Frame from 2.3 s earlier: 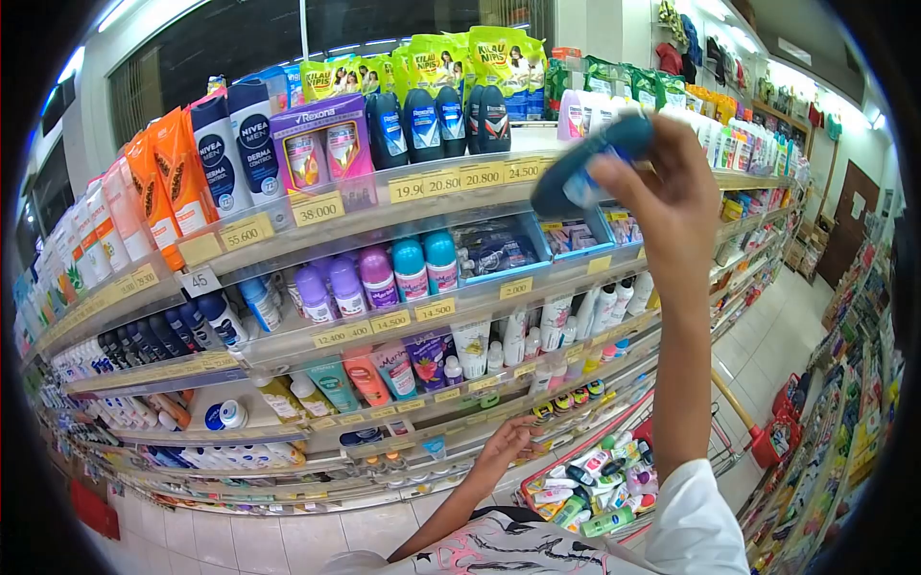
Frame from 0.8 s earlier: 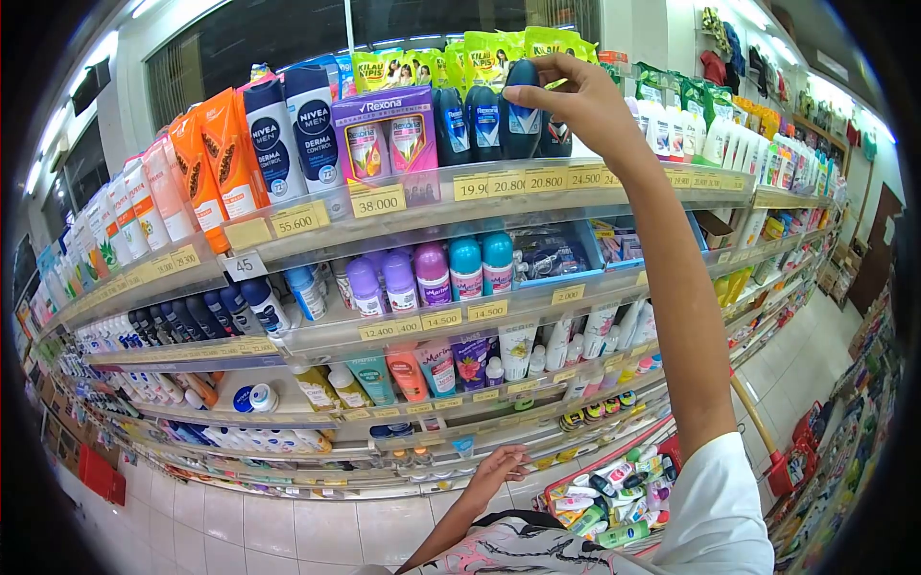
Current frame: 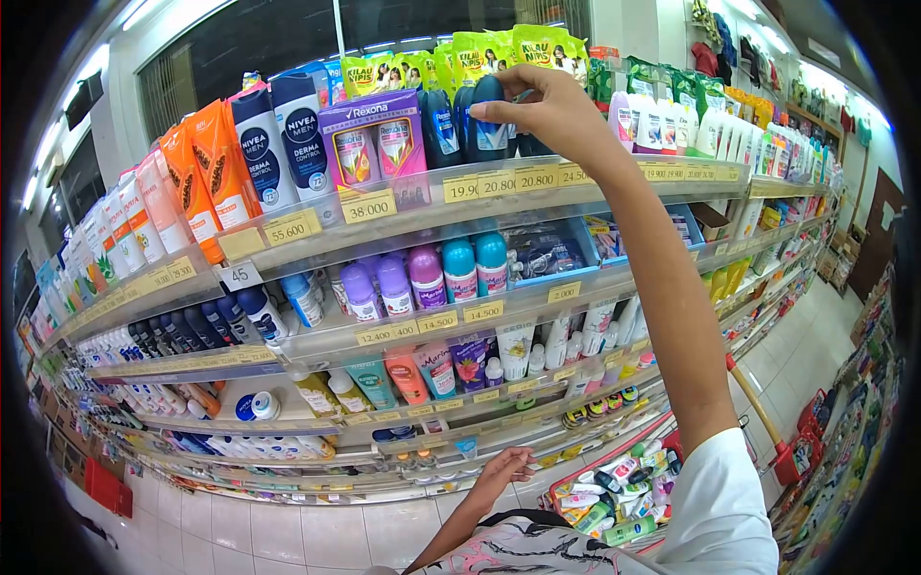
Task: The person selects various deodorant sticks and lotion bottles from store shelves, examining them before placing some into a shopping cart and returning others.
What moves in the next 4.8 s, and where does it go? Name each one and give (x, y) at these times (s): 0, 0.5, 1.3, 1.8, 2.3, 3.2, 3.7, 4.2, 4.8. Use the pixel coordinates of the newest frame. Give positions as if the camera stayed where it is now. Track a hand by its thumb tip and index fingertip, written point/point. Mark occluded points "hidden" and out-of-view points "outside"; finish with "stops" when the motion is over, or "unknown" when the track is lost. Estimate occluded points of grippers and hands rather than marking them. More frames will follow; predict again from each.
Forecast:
dark roll-on deodorant with blue label: (489, 119) (457, 132) (456, 129) (456, 129) (446, 132) hidden hidden hidden hidden
left hand: (522, 456)/(532, 452) (518, 457)/(529, 455) (498, 461)/(508, 459) (496, 464)/(507, 462) (501, 463)/(511, 462) (535, 478)/(539, 478) (579, 525)/(569, 516) outside (602, 529)/(591, 525)
right hand: (478, 115)/(498, 90) (443, 123)/(462, 101) (422, 99)/(429, 92) (430, 93)/(452, 81) (432, 129)/(464, 116) (619, 546)/(624, 539) (634, 500)/(637, 493) (647, 479)/(651, 464) (678, 463)/(674, 460)

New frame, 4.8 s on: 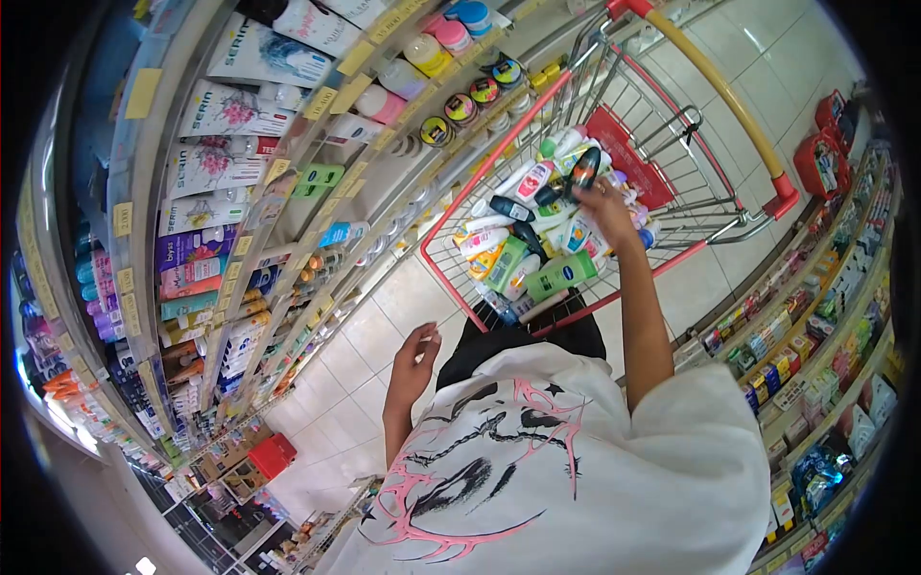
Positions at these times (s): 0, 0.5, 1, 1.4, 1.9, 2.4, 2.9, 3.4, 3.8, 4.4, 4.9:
dark roll-on deodorant with orange label: (583, 171) (507, 239) (220, 301) hidden hidden hidden hidden hidden hidden hidden hidden
left hand: (436, 339)/(432, 326) (492, 299)/(506, 276) (341, 312)/(352, 278) (316, 288)/(327, 268) (327, 286)/(334, 273) (320, 292)/(330, 276) (321, 292)/(331, 280) (328, 291)/(336, 280) (331, 286)/(340, 271) stops
right hand: (578, 190)/(581, 177) (511, 302)/(513, 235) (206, 320)/(183, 264) unknown

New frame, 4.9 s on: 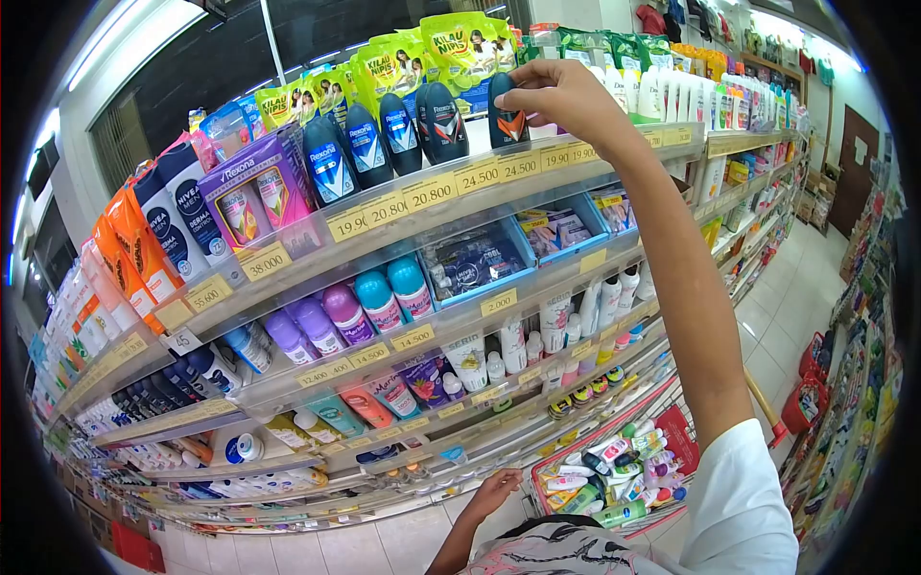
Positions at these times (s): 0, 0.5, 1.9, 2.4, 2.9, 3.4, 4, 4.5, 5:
dark roll-on deodorant with yellow label: hidden hidden (645, 452) (631, 464) (646, 473) (610, 396) (581, 394) (544, 417) (508, 431)
left hand: (517, 478)/(521, 473) (520, 482)/(524, 476) outside (553, 540)/(551, 539) (634, 474)/(621, 471) (588, 422)/(580, 404) (567, 427)/(557, 399) (544, 446)/(545, 415) (531, 448)/(525, 439)
right hand: (504, 104)/(514, 85) (516, 106)/(532, 87) (659, 468)/(658, 450) (622, 474)/(628, 461) (649, 488)/(642, 471) (649, 378)/(629, 371) (594, 391)/(599, 362) (545, 419)/(548, 387) (551, 422)/(580, 365)

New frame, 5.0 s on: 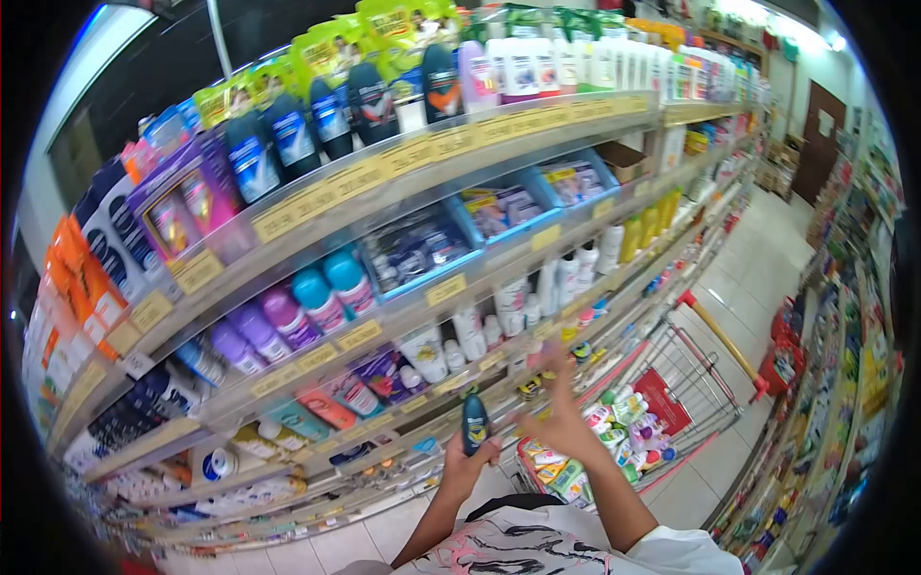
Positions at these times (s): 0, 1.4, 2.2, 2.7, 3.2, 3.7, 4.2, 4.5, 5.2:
dark roll-on deodorant with yellow label: (473, 423) (379, 94) (393, 95) stops
dark roll-on deodorant with blue label: (582, 436) (582, 436) (582, 436) (582, 436) (582, 436) (582, 436) (585, 432) (615, 431) (615, 434)
left hand: (499, 439)/(492, 429) (496, 466)/(499, 448) (488, 469)/(492, 454) (510, 469)/(513, 458) (584, 469)/(575, 459) outside outside (569, 536)/(560, 534) (616, 446)/(604, 432)
right hand: (514, 412)/(539, 350) (373, 73)/(374, 40) (379, 54)/(395, 27) (588, 381)/(602, 394) (612, 475)/(618, 482) (625, 456)/(625, 463) (593, 445)/(595, 428) (631, 424)/(617, 424) (639, 423)/(632, 414)

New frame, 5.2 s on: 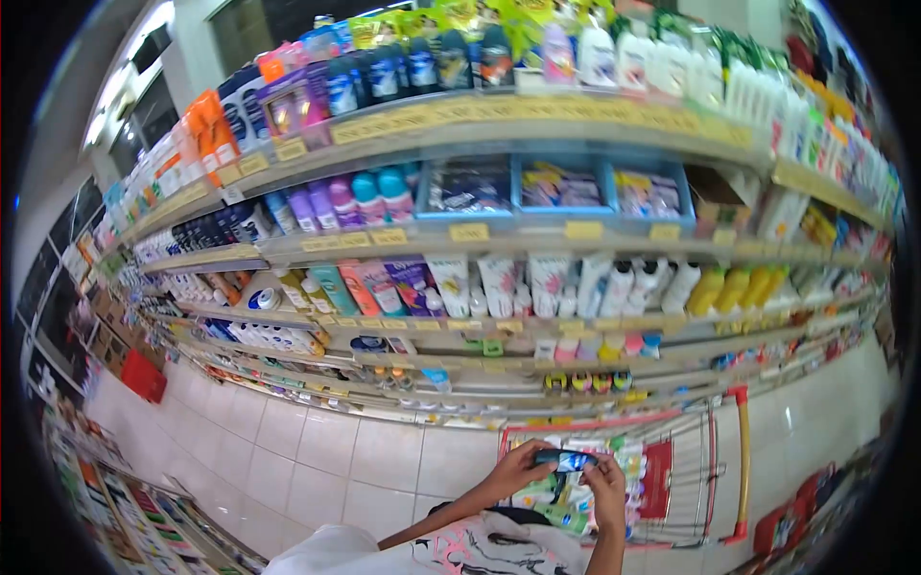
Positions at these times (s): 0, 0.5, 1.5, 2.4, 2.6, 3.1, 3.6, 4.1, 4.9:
dark roll-on deodorant with blue label: (564, 460) (444, 226) (373, 79) stops
dark roll-on deodorant with red and white label: (555, 479) (555, 479) (555, 479) (555, 479) (555, 479) (555, 479) (555, 479) (555, 477) (568, 495)
left hand: (552, 469)/(555, 450) (449, 384)/(458, 355) (395, 390)/(404, 376) (396, 399)/(405, 388) (395, 403)/(406, 394) (432, 433)/(442, 428) (477, 495)/(481, 488) (455, 528)/(453, 522) (556, 488)/(565, 472)
right hand: (588, 465)/(591, 454) (422, 226)/(449, 181) (352, 73)/(377, 46) (358, 70)/(378, 45) (355, 53)/(378, 31) (605, 453)/(626, 439) (568, 514)/(575, 513) (551, 486)/(559, 490) (589, 504)/(587, 501)

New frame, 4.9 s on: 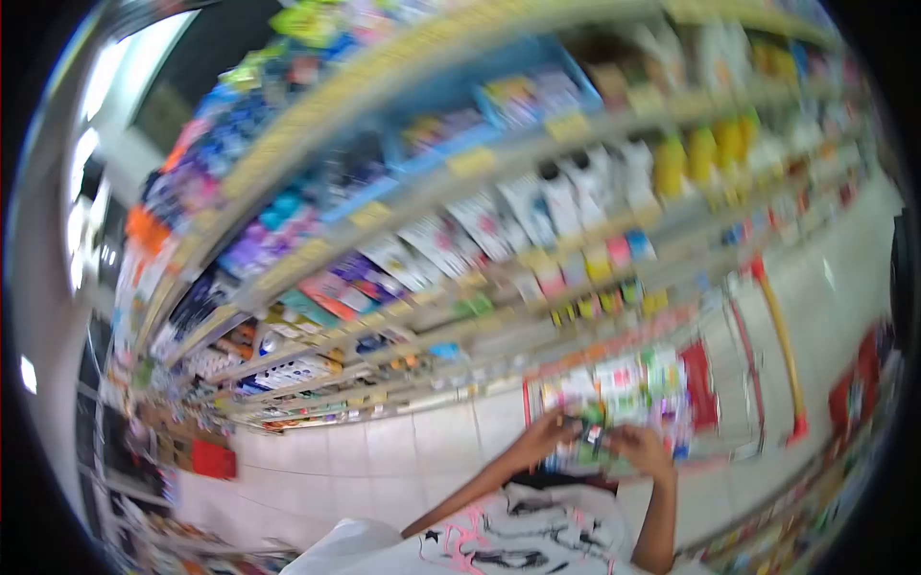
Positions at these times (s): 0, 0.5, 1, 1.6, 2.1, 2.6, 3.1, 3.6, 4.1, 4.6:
dark roll-on deodorant with yellow label: hidden (269, 89) (269, 89) (269, 89) (271, 90) (232, 85) (143, 136) (168, 130) (178, 113) (194, 82)
dark roll-on deodorant with red and white label: (590, 433) (507, 397) (442, 276) (187, 76) (190, 56) (203, 59) (253, 91) (264, 94) (212, 130) (212, 130)
left hand: (567, 431)/(575, 411) (507, 418)/(509, 394) (471, 386)/(478, 363) (196, 170)/(194, 146) (252, 78)/(259, 64) (212, 78)/(215, 58) (124, 129)/(126, 118) (151, 123)/(154, 106) (162, 103)/(162, 85) (162, 60)/(165, 48)
right hand: (607, 440)/(607, 436) (512, 386)/(514, 371) (427, 269)/(436, 238) (158, 81)/(184, 46) (161, 68)/(193, 19) (180, 57)/(209, 18) (238, 90)/(246, 51) (251, 93)/(260, 59) (187, 105)/(193, 61) (182, 93)/(182, 37)

